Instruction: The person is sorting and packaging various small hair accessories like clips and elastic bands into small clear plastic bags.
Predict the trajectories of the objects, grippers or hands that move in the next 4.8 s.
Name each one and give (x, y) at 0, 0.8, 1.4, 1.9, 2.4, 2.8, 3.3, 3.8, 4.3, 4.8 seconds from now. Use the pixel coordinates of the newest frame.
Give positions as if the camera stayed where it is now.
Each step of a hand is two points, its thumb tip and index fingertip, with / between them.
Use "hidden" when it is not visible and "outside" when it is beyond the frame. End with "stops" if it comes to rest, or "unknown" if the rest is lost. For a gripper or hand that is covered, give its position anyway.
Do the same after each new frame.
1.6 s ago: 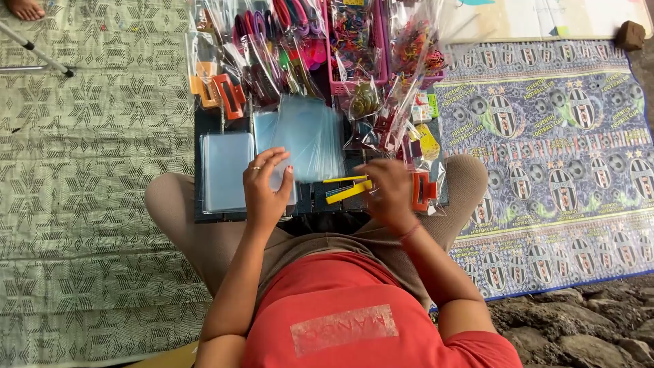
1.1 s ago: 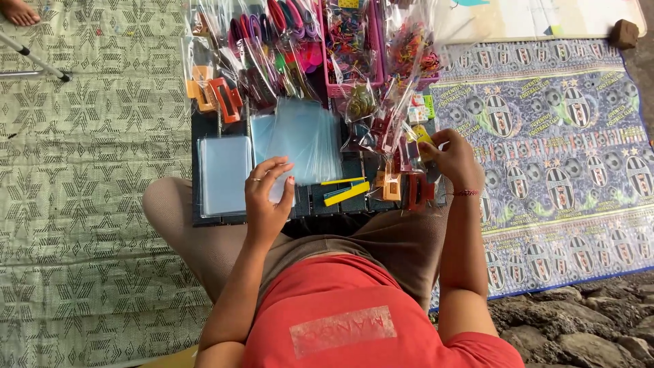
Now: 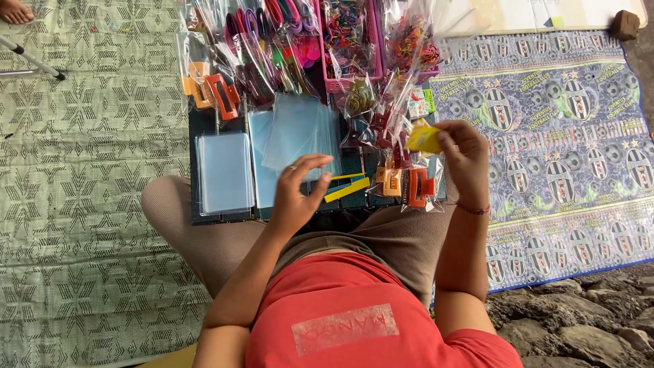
yellow paper label: (424, 139) (360, 165) (347, 165) (337, 165) (328, 159) (319, 131) (334, 143) (329, 147) stops
clear bag of colorful elastic bands: (412, 43) (412, 43) (412, 43) (411, 35) (410, 40) (372, 107) (338, 150) (339, 151) (331, 153) (333, 156)
left hand: (328, 174)/(332, 158) (365, 173)/(361, 165) (344, 168)/(342, 164) (331, 169)/(324, 160) (324, 170)/(333, 164) (328, 151)/(325, 124) (335, 157)/(339, 151) (336, 169)/(331, 156) (329, 170)/(319, 157) (331, 169)/(327, 156)
right hand: (438, 131)/(435, 126) (361, 176)/(363, 160) (441, 87)/(432, 88) (422, 61)/(427, 50) (424, 54)/(431, 55) (405, 79)/(402, 81) (370, 131)/(384, 120) (385, 112)/(380, 83) (372, 141)/(359, 120) (373, 156)/(357, 144)

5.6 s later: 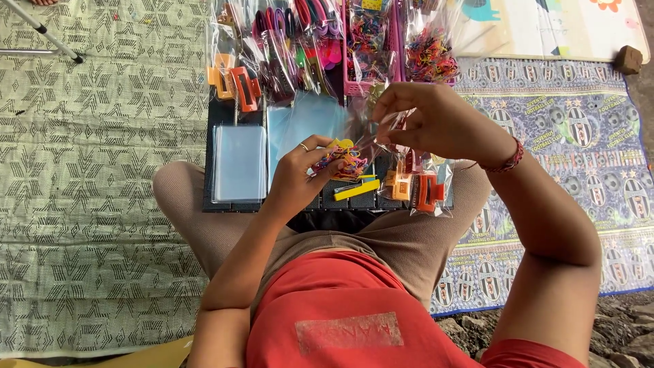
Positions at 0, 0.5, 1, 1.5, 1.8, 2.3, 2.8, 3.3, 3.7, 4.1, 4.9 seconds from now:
clear bag of colorful elastic bands: (349, 154) (351, 159) (354, 153) (361, 157) (361, 159) (363, 156) (359, 153) (355, 156) (353, 155) (353, 156) (347, 156)
left hand: (344, 162)/(341, 150) (347, 164)/(347, 154) (347, 168)/(345, 151) (354, 172)/(353, 157) (354, 172)/(351, 155) (351, 171)/(351, 156) (353, 171)/(346, 156) (349, 166)/(348, 157) (346, 166)/(347, 160) (345, 166)/(345, 161) (343, 173)/(342, 158)
right hand: (390, 138)/(382, 114) (377, 156)/(367, 148) (408, 115)/(404, 86) (412, 154)/(397, 140) (397, 151)/(386, 127) (431, 106)/(437, 71) (405, 151)/(387, 142) (403, 108)/(393, 96) (409, 115)/(405, 110) (389, 140)/(388, 137) (569, 105)/(572, 108)

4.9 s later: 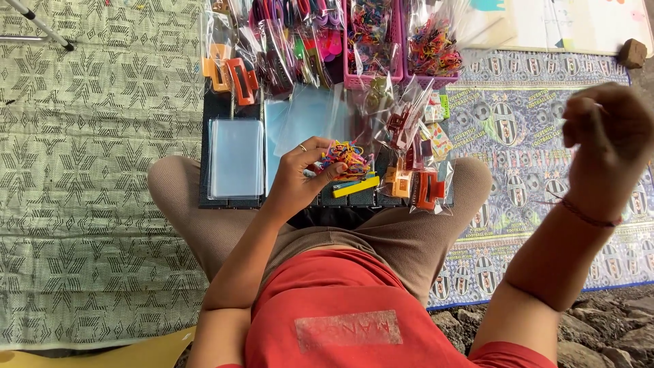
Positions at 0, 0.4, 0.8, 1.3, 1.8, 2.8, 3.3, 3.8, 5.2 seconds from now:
yellow paper label: (344, 145) (348, 148) (354, 151) (354, 151) (351, 150) (356, 153) (356, 152) (345, 149) (331, 137)
clear bag of colorful elastic bands: (347, 151) (351, 153) (356, 156) (355, 156) (355, 154) (356, 162) (361, 157) (350, 155) (363, 155)
left hand: (343, 169)/(341, 154) (348, 172)/(343, 156) (356, 171)/(351, 159) (354, 172)/(349, 161) (351, 168)/(349, 159) (360, 175)/(356, 160) (356, 175)/(352, 159) (347, 172)/(339, 159) (328, 141)/(336, 137)
right hand: (576, 100)/(579, 103) (570, 113)/(566, 119) (371, 151)/(376, 138) (433, 103)/(428, 109) (376, 147)/(381, 144) (366, 155)/(373, 150) (428, 134)/(431, 136) (639, 146)/(634, 151) (387, 146)/(384, 145)

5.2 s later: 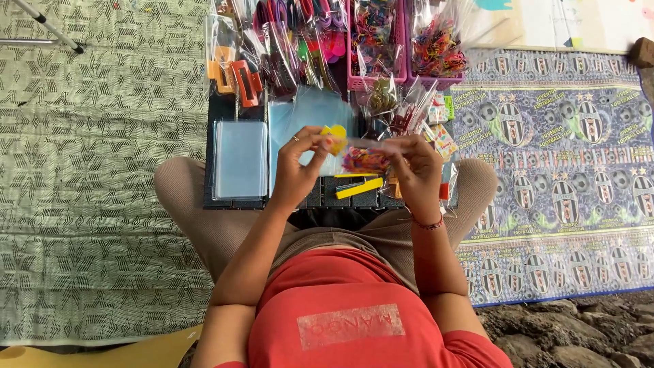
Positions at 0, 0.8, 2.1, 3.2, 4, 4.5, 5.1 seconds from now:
yellow paper label: (333, 138) (315, 127) (315, 127) (315, 127) (313, 128) (339, 115) (335, 128)
clear bag of colorful elastic bands: (365, 156) (352, 163) (352, 169) (351, 161) (286, 153) (292, 156) (325, 162)
left hand: (330, 142)/(338, 138) (335, 147)/(329, 143) (335, 155)/(341, 150) (340, 159)/(343, 143) (270, 145)/(279, 141) (280, 152)/(290, 149) (318, 159)/(314, 134)
right hand: (390, 147)/(387, 146) (372, 151)/(375, 144) (378, 157)/(367, 148) (369, 152)/(356, 142) (313, 138)/(322, 133) (351, 114)/(350, 108) (346, 134)/(348, 128)

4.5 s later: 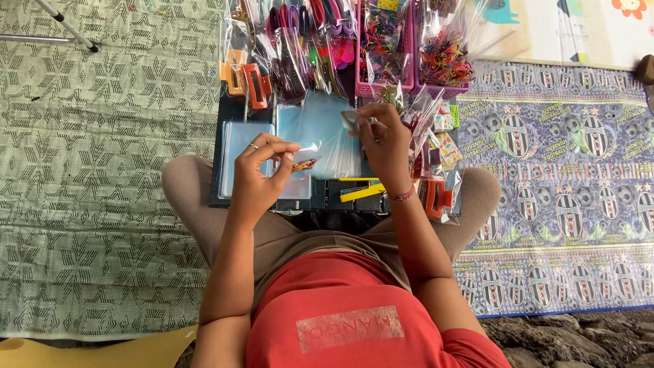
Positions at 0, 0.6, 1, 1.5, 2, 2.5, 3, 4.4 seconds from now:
yellow paper label: (349, 119) (346, 131) (347, 143) (350, 146) (352, 151) (349, 151) (347, 155) (341, 146)
clear bag of colorful elastic bands: (302, 157) (334, 164) (338, 164) (341, 164) (338, 168) stops
left hand: (291, 153)/(300, 150) (327, 161)/(324, 137) (331, 159)/(332, 147) (335, 159)/(334, 151) (333, 156)/(334, 153) (331, 153)/(332, 149) stops
right hand: (361, 118)/(361, 112) (357, 137)/(358, 132) (355, 146)/(357, 123) (357, 147)/(359, 130) (358, 154)/(358, 133) (350, 158)/(350, 131) (346, 164)/(340, 140) (354, 150)/(351, 147)

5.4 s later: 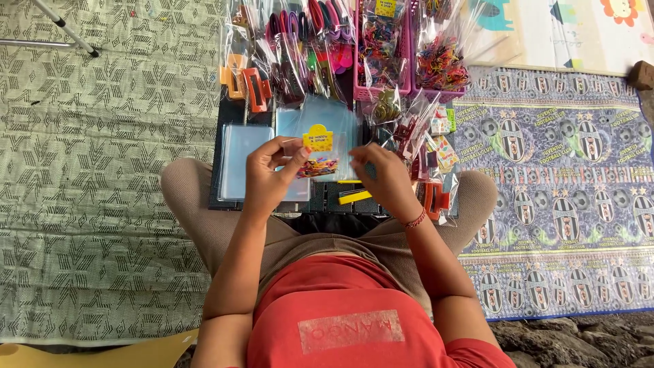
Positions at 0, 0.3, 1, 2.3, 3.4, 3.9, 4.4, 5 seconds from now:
yellow paper label: (318, 139) (306, 138) (315, 139) (359, 172) (345, 150) (353, 103) outside hidden
clear bag of colorful elastic bands: (318, 163) (308, 161) (312, 163) (341, 186) (335, 172) (339, 134) (389, 15) (374, 19)
yellow stapler: (355, 193) (354, 192) (373, 169) hidden (369, 148) (392, 97) outside outside
left hand: (307, 151)/(306, 145) (296, 149)/(294, 144) (303, 149)/(300, 143) (342, 171)/(344, 160) (335, 158)/(334, 149) (332, 155)/(330, 137) (301, 170)/(302, 159) (284, 185)/(286, 173)
right hand: (353, 161)/(348, 154) (350, 197)/(348, 169) (372, 171)/(366, 153) (341, 151)/(371, 161) (345, 166)/(352, 138) (373, 107)/(369, 95) outside outside

